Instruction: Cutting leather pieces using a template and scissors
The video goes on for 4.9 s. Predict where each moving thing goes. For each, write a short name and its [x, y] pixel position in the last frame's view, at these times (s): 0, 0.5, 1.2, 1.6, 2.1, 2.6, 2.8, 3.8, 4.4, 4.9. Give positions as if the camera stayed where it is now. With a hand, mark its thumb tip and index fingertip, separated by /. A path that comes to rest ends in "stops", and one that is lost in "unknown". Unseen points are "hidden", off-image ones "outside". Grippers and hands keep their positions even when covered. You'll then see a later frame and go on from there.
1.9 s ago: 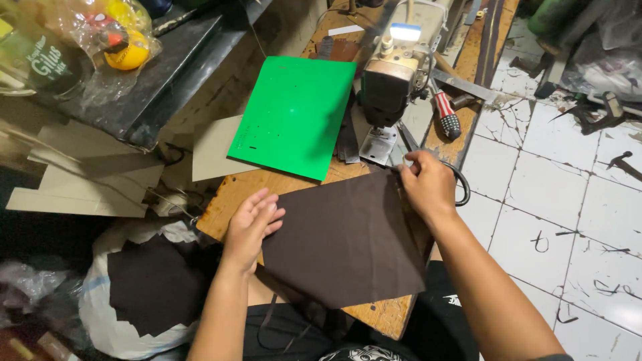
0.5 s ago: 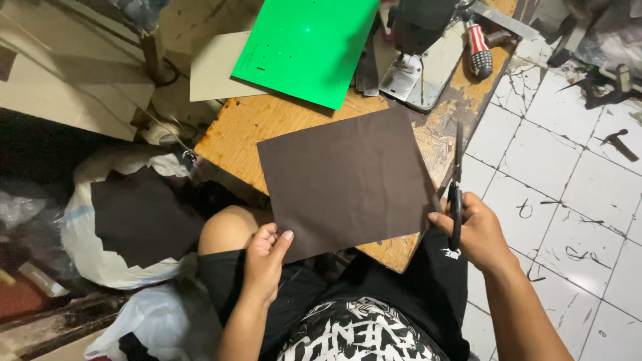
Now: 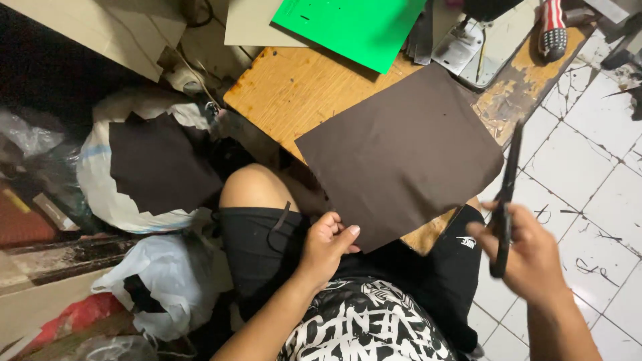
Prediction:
dark brown fabric sheet: [399, 155] [397, 155] [392, 154] [391, 153] [393, 153] [396, 152] [394, 152] [390, 155] stops
large black scissors: [507, 201] [389, 301] [381, 288] [381, 286] [381, 286] [382, 285] [382, 285] [376, 281] [369, 273] [365, 267]
left hand: [356, 228]/[348, 226] [316, 218]/[349, 215] [325, 221]/[355, 223] [326, 220]/[358, 226] [333, 223]/[352, 228] [352, 237]/[354, 236] [348, 235]/[352, 238] [343, 239]/[344, 246] [340, 241]/[339, 248] [338, 244]/[336, 250]
right hand: [473, 231]/[481, 209] [401, 346]/[380, 315] [377, 315]/[370, 298] [378, 313]/[373, 300] [379, 315]/[376, 303] [379, 313]/[375, 304] [381, 313]/[376, 303] [373, 309]/[368, 295] [366, 298]/[361, 289] [360, 293]/[358, 283]

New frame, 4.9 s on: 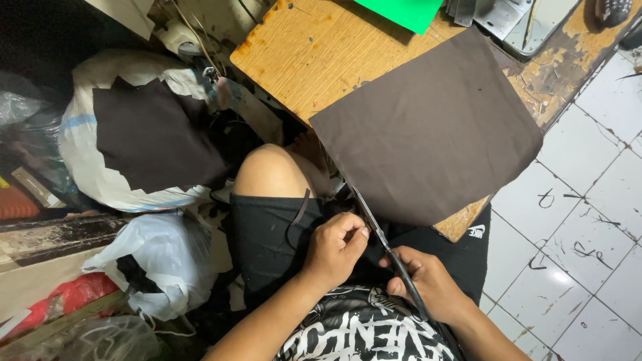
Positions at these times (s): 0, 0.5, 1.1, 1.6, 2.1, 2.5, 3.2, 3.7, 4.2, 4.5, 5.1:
dark brown fabric sheet: [426, 130] [427, 129] [431, 130] [435, 127] [436, 126] [440, 123] [442, 121] [450, 121] [455, 119] [432, 143] [396, 138]
large black scissors: [391, 254] [384, 243] [376, 229] [369, 215] [358, 201] [353, 190] [344, 174] [349, 181] [485, 223] [541, 238] [567, 245]
left hand: [364, 228]/[361, 235] [359, 230]/[356, 237] [354, 235]/[353, 240] [356, 235]/[352, 241] [349, 233]/[345, 241] [344, 231]/[341, 239] [341, 230]/[340, 236] [337, 235]/[336, 247] [420, 182]/[439, 135] [441, 216]/[433, 153] [408, 109]/[384, 64]
right hand: [388, 282]/[382, 270] [383, 270]/[376, 260] [372, 255]/[370, 248] [363, 241]/[365, 237] [354, 226]/[356, 225] [345, 211]/[356, 221] [332, 188]/[357, 205] [342, 198]/[360, 212] [514, 261]/[450, 238] [576, 277]/[494, 243] [605, 286]/[517, 247]

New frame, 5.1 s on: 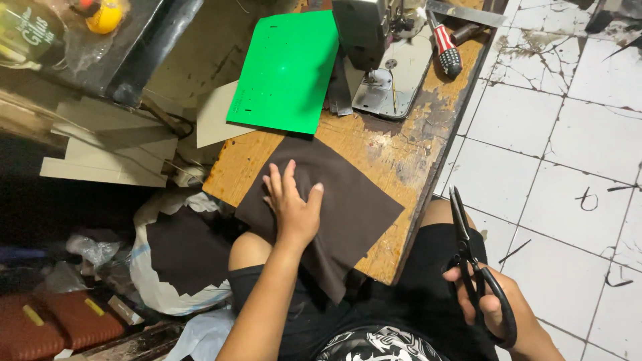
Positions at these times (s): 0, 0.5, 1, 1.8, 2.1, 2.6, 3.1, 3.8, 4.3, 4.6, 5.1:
dark brown fabric sheet: [321, 211] [346, 201] [351, 201] [356, 209] [351, 211] [344, 219] [343, 219] [342, 217] [352, 209] stops
large black scissors: [471, 267] [478, 278] [452, 294] [399, 350] outside outside outside [379, 359] [379, 359] [370, 352] [365, 343]
left hand: [318, 189]/[292, 164] [357, 207]/[352, 184] [352, 227]/[341, 203] [330, 270]/[330, 265] [323, 277]/[336, 278] [330, 288]/[339, 298] [326, 294]/[344, 295] [323, 296]/[343, 296] [341, 304]/[342, 292] [340, 309]/[338, 291] [340, 310]/[338, 294]
right hand: [492, 301]/[446, 277] [492, 310]/[453, 286] [458, 322]/[434, 301] outside/[398, 359] outside outside outside outside outside outside outside/[368, 357]

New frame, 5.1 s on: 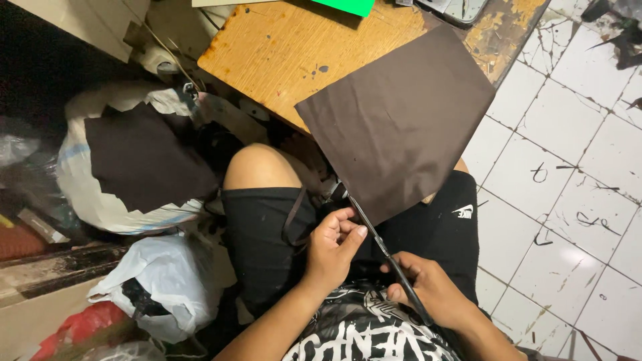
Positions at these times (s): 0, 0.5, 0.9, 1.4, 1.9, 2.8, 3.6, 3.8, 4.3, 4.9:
dark brown fabric sheet: [396, 120] [396, 119] [397, 115] [362, 149] [357, 155] [462, 220] [437, 158] [392, 155] [378, 142] [356, 151]
large black scissors: [389, 261] [385, 256] [432, 255] [500, 73] [477, 54] stops
left hand: [363, 227]/[358, 212] [362, 230]/[356, 211] [345, 197]/[338, 181] [290, 183]/[294, 159] [283, 189]/[277, 156] [406, 224]/[405, 184] [334, 211]/[330, 161] [323, 187]/[319, 159] [306, 148]/[296, 122] [331, 170]/[325, 151]
right hand: [386, 289]/[383, 276] [378, 282]/[380, 273] [445, 295]/[414, 264] [499, 90]/[511, 80] [465, 135]/[477, 163] [536, 266]/[535, 243] [556, 181]/[556, 139] [478, 162]/[470, 137] [450, 125]/[462, 103] [349, 205]/[330, 178]

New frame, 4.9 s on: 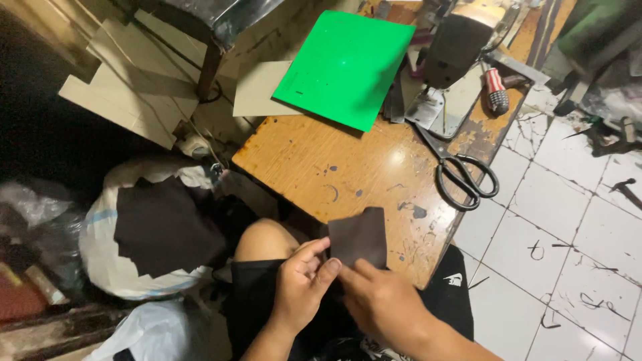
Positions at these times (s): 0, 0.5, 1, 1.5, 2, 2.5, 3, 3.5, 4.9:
dark brown fabric sheet: [357, 246] [353, 250] [375, 268] [374, 252] [401, 242] [403, 244] [404, 249] [395, 249] [396, 253]
left hand: [335, 262]/[330, 243] [323, 254]/[326, 249] [327, 266]/[331, 261] [334, 238]/[330, 243] [368, 226]/[350, 194] [371, 232]/[360, 203] [367, 228]/[359, 203] [355, 224]/[353, 210] [347, 225]/[351, 216]
right hand: [350, 293]/[335, 268] [370, 282]/[382, 269] [411, 270]/[400, 245] [414, 250]/[414, 247] [445, 243]/[449, 225] [462, 234]/[456, 228] [463, 234]/[460, 231] [457, 243]/[454, 226] [468, 244]/[466, 237]

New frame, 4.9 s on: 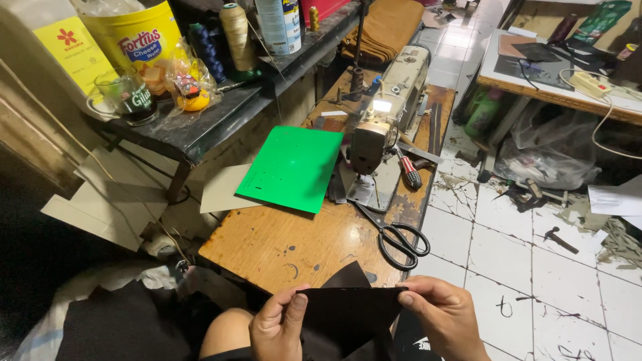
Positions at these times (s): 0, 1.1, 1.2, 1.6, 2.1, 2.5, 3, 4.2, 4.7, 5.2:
dark brown fabric sheet: [346, 315] [346, 316] [344, 318] [337, 314] [341, 309] [348, 318] [347, 314] [305, 343] [321, 349] outside
large black scissors: [391, 235] [391, 235] [391, 235] [391, 235] [391, 235] [391, 235] [391, 235] [389, 236] [393, 322] [392, 340]
left hand: [301, 295]/[304, 287] [292, 300]/[297, 292] [291, 301]/[296, 294] [287, 305]/[293, 297] [308, 315]/[289, 281] [354, 345]/[350, 321] [354, 342]/[353, 332] [299, 306]/[300, 303] [317, 311]/[319, 308] [332, 327]/[329, 326]
right hand: [404, 297]/[401, 291] [392, 297]/[393, 290] [388, 296]/[390, 293] [376, 295]/[380, 299] [361, 313]/[361, 312] [354, 335]/[353, 330] [355, 334]/[363, 334] [401, 254]/[410, 257] [390, 358]/[398, 317] outside/[403, 326]

